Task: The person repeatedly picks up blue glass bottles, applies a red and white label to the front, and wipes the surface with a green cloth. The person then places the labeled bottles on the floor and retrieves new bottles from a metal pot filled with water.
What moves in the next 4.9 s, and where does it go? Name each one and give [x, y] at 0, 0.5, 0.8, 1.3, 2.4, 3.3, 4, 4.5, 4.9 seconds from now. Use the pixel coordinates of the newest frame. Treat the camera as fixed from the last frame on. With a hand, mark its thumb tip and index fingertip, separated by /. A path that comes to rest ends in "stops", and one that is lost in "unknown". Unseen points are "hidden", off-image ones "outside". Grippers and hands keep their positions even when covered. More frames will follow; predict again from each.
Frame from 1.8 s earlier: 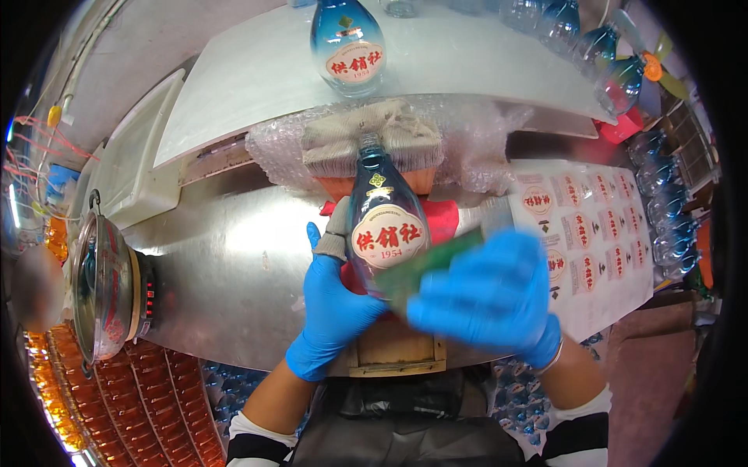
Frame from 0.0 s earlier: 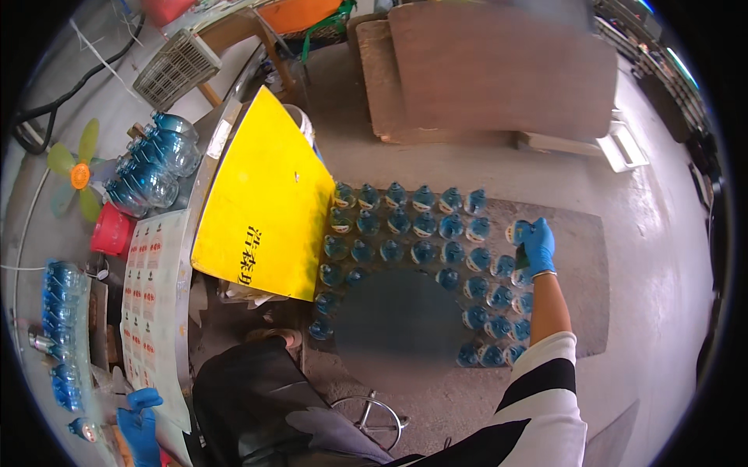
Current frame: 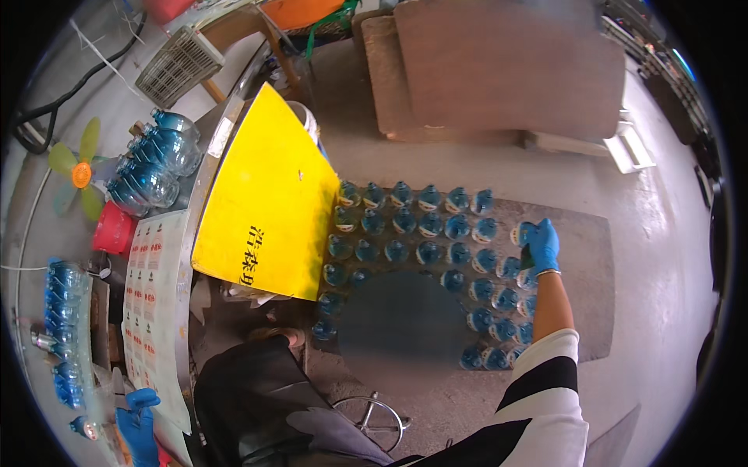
blue glass bottle with red and white label: [525, 235] [511, 248] hidden hidden hidden hidden hidden hidden hidden
green wiping cloth: [527, 257] hidden hidden hidden hidden [133, 422] hidden hidden hidden
left hand: [143, 410]/[144, 399] [151, 406]/[151, 402] [153, 427]/[142, 409] unknown
right hand: [530, 228]/[538, 230] [502, 230]/[513, 235] [307, 331]/[324, 320] [149, 433]/[163, 423] [120, 388]/[137, 394] [103, 396]/[122, 409] [118, 400]/[133, 412] [122, 405]/[137, 410] [120, 406]/[139, 418]

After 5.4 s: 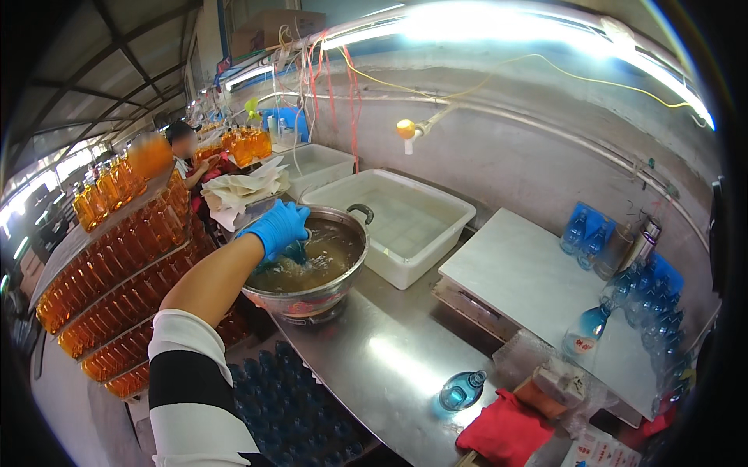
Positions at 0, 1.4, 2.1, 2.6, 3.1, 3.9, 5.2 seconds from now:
blue glass bottle: [293, 246] [454, 351] stops
blue glass bottle: [273, 250] [273, 250] [261, 255] [272, 214] [338, 228] [399, 350] hidden
left hand: [284, 252]/[300, 236] [377, 279]/[373, 272] [283, 260]/[268, 231] [265, 207]/[256, 185] [324, 207]/[327, 201] [385, 360]/[379, 334] [654, 287]/[645, 278]
right hand: [582, 463]/outside outside outside stops

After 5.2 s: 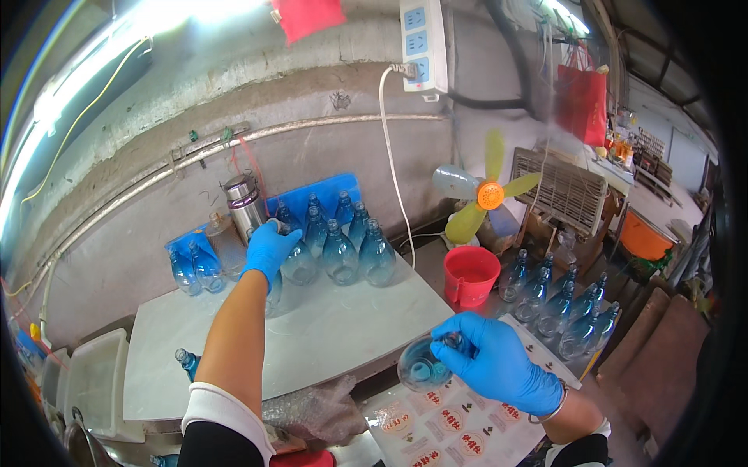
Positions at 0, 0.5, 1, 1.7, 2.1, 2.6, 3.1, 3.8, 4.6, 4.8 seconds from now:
pair of blue glass bottles: [430, 361] [451, 459] hidden hidden hidden hidden hidden hidden hidden hidden
pair of blue glass bottles: [290, 259] [179, 247] hidden hidden hidden hidden hidden hidden hidden hidden
left hand: [297, 231]/[283, 234] [151, 169]/[153, 188] unknown
right hand: [437, 351]/[445, 335] [472, 406]/[474, 389] unknown

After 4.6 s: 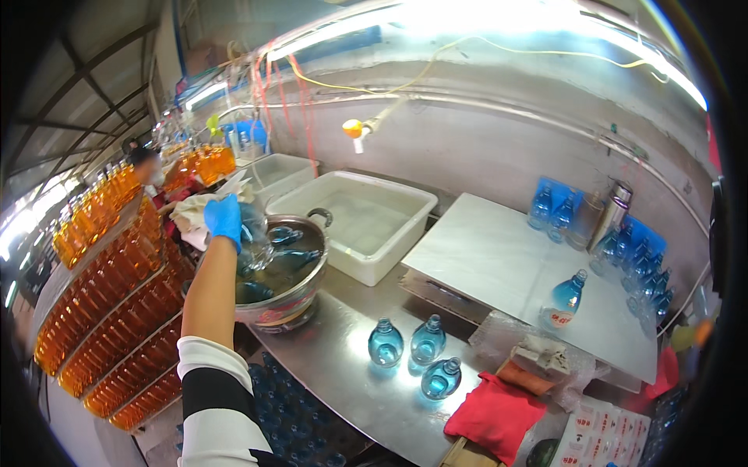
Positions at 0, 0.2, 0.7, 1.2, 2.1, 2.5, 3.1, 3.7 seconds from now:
green wiping cloth: [543, 453] [543, 453] [543, 453] [545, 456] [618, 442] [620, 432] [584, 450] [547, 429]
blue glass bottle: [442, 377] [442, 377] [442, 377] [442, 377] [524, 391] [520, 394] [522, 397] [529, 396]
red and white label: hidden hidden hidden hidden [604, 422] [604, 417] [559, 435] [529, 407]
left hand: [227, 192]/[224, 201] [244, 205]/[241, 209] [242, 213]/[239, 218] [435, 348]/[435, 313] [524, 381]/[517, 367] [502, 433]/[510, 383] [507, 432]/[516, 375] [517, 424]/[517, 376]
right hand: outside/[610, 463] outside outside/[583, 461] [542, 464]/[546, 449] [610, 424]/[620, 407] [609, 417]/[617, 411] [571, 428]/[574, 422] [539, 395]/[542, 382]

